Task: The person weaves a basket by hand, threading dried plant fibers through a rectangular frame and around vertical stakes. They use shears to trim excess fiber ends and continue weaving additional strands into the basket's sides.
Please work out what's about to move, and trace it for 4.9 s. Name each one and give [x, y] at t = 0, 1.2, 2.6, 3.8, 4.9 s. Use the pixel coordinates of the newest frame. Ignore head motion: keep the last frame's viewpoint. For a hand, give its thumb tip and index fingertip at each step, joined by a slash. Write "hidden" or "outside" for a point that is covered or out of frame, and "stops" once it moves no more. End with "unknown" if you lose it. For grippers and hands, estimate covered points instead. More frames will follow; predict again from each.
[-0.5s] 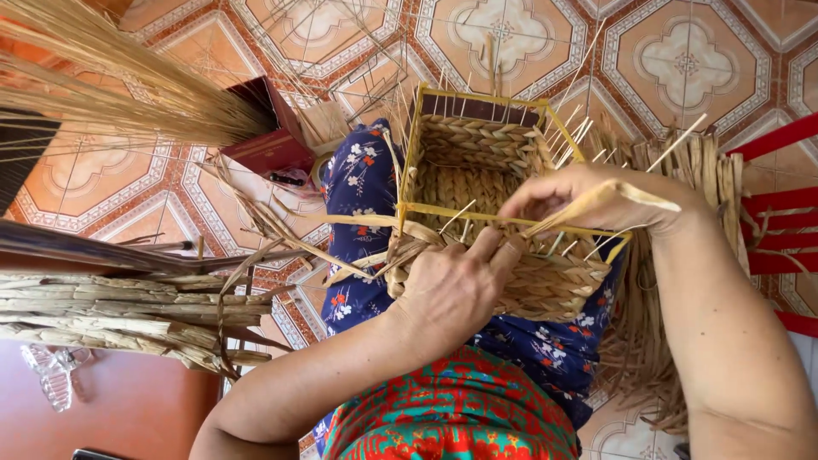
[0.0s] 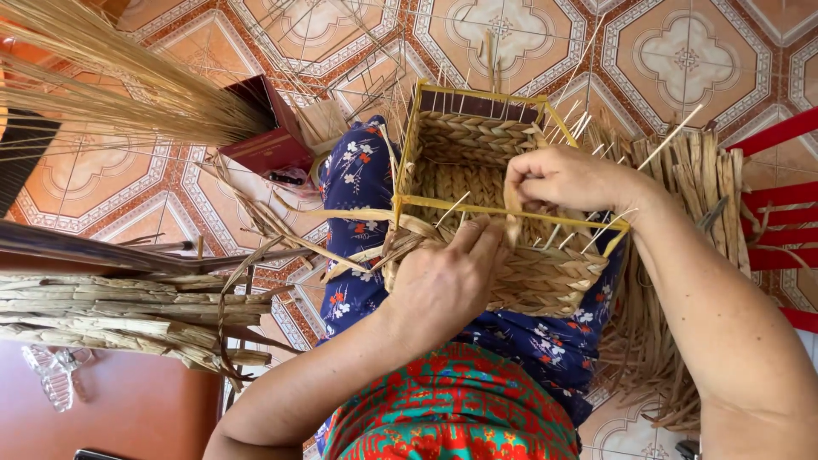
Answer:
dried plant fiber strand: [514, 212] [541, 191] [531, 227] [517, 306] [554, 234]
left hand: [502, 257]/[503, 227] [519, 254]/[510, 246] [508, 269]/[505, 245] [505, 240]/[505, 232] [497, 274]/[522, 229]
right hand: [517, 195]/[519, 207] [545, 183]/[535, 191] [530, 253]/[521, 259] [521, 392]/[544, 391] [550, 190]/[527, 178]

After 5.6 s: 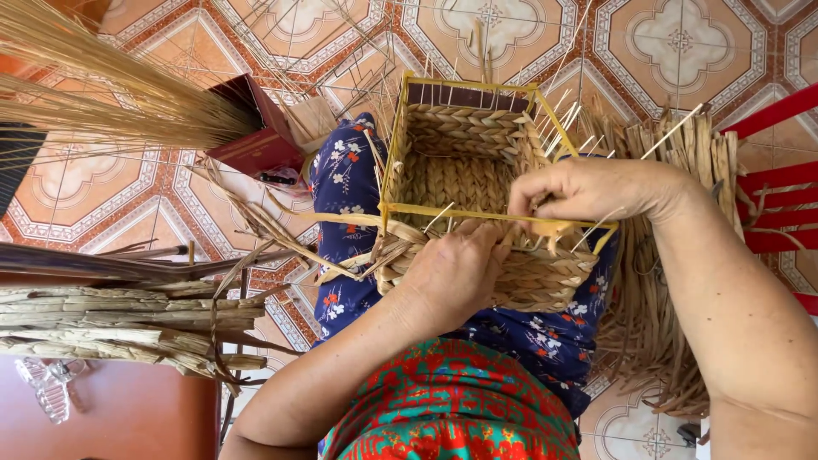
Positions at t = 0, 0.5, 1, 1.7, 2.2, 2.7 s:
dried plant fiber strand: [543, 229] [535, 237] [525, 182] [528, 188] [524, 198] [522, 213]
right hand: [536, 228]/[525, 234] [530, 212]/[515, 213] [525, 172]/[515, 167] [534, 205]/[502, 186] [521, 220]/[504, 219] [511, 253]/[506, 249]

